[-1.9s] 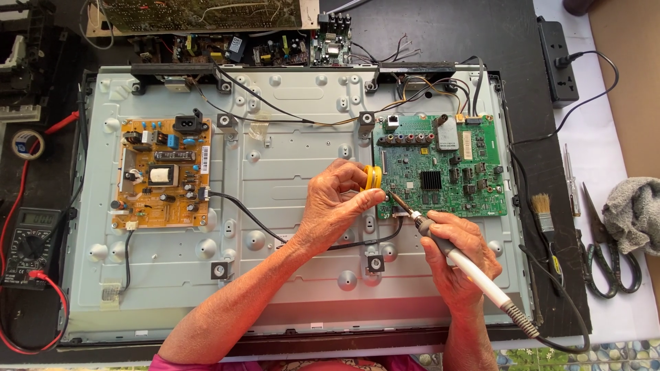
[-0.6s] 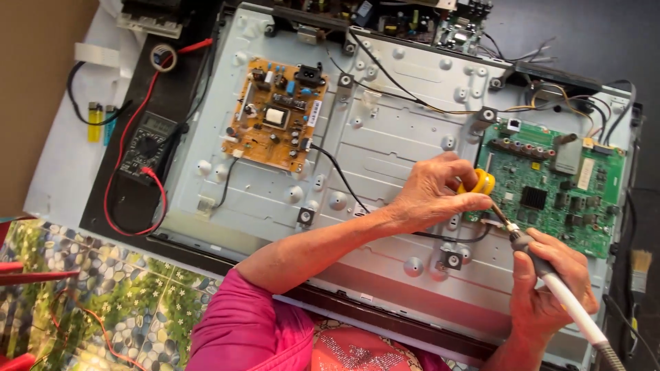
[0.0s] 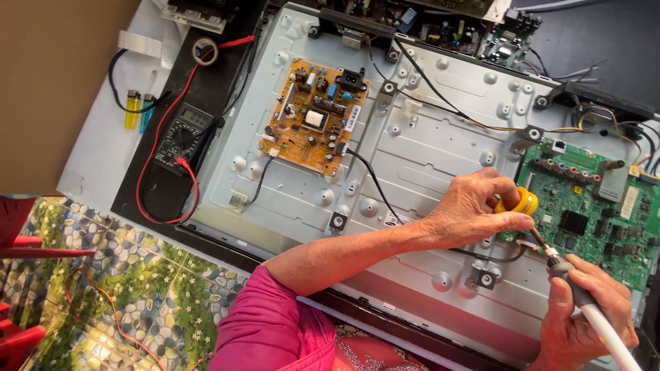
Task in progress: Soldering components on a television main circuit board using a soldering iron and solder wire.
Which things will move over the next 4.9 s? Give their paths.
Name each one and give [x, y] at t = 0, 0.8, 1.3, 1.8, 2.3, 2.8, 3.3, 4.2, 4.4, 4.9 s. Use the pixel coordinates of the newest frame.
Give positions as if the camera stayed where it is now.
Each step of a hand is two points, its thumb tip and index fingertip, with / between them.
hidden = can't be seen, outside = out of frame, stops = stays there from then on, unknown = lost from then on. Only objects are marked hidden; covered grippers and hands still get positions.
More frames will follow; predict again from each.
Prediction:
yellow solder wire spool: [522, 204] [522, 204] [518, 201] [523, 201] [532, 197] [525, 188] [526, 192] [527, 190] [526, 189] [525, 182]
white-handled soldering iron: [588, 307] [576, 276] [572, 276] [569, 276] [596, 316] [600, 316] [610, 317] [606, 315] [611, 315] [633, 319]
left hand: [530, 223]/[513, 214] [533, 225]/[515, 214] [530, 222]/[513, 213] [533, 221]/[518, 210] [540, 217]/[523, 208] [533, 206]/[515, 199] [531, 211]/[515, 203] [533, 210]/[516, 201] [532, 209]/[516, 201] [528, 199]/[519, 195]

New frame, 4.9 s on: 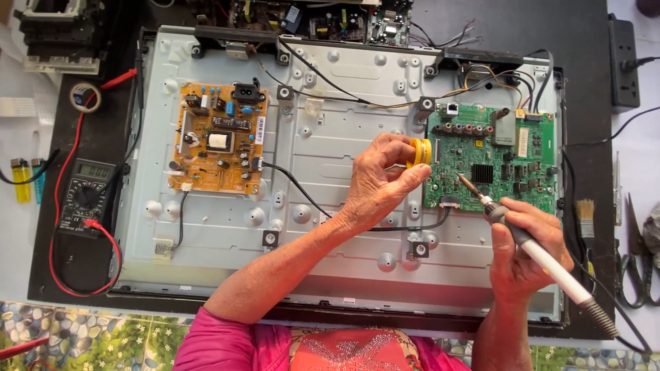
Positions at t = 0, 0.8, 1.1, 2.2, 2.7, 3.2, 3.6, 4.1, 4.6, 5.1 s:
yellow solder wire spool: [421, 154] [421, 171] [366, 184] [426, 144] [447, 113] [450, 115] [440, 115] [441, 116] [441, 121] [442, 124]
white-handled soldering iron: [533, 249] [584, 89] [496, 108] [613, 130] [595, 118] [555, 138] [526, 150] [531, 156] [543, 151] [533, 152]
left hand: [426, 169]/[420, 167] [424, 192]/[418, 178] [372, 208]/[369, 194] [432, 164]/[422, 156] [450, 129]/[440, 126] [455, 131]/[447, 123] [449, 129]/[437, 122] [446, 136]/[436, 123] [446, 137]/[437, 127] [447, 142]/[438, 130]
right hand: [500, 223]/[513, 216] [545, 112]/[545, 109] [474, 136]/[484, 122] [651, 97]/[591, 115] [539, 117]/[539, 112] [494, 131]/[513, 122] [468, 139]/[486, 129] [482, 137]/[496, 134] [495, 130]/[506, 132] [483, 134]/[492, 134]

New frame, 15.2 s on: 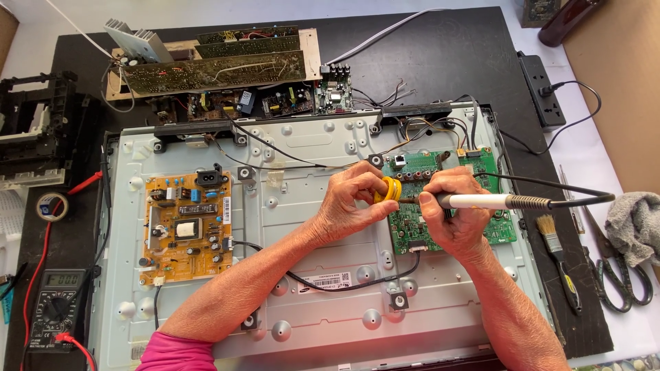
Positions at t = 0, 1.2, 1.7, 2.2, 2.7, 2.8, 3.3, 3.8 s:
yellow solder wire spool: [391, 191] [391, 192] [392, 193] [391, 187] [413, 180] stops
white-handled soldering iron: [470, 201] [471, 201] [473, 202] [495, 201] [503, 195] [500, 193] [489, 192] [492, 190]
left hand: [397, 205]/[388, 195] [398, 207]/[389, 197] [398, 208]/[389, 197] [399, 203]/[389, 193] [420, 195]/[410, 187] stops
right hand: [422, 192]/[429, 192] [424, 192]/[430, 193] [426, 193]/[431, 194] [449, 183]/[456, 185] [456, 178]/[461, 184] [454, 177]/[460, 183] [446, 178]/[450, 181] [447, 176]/[452, 181]

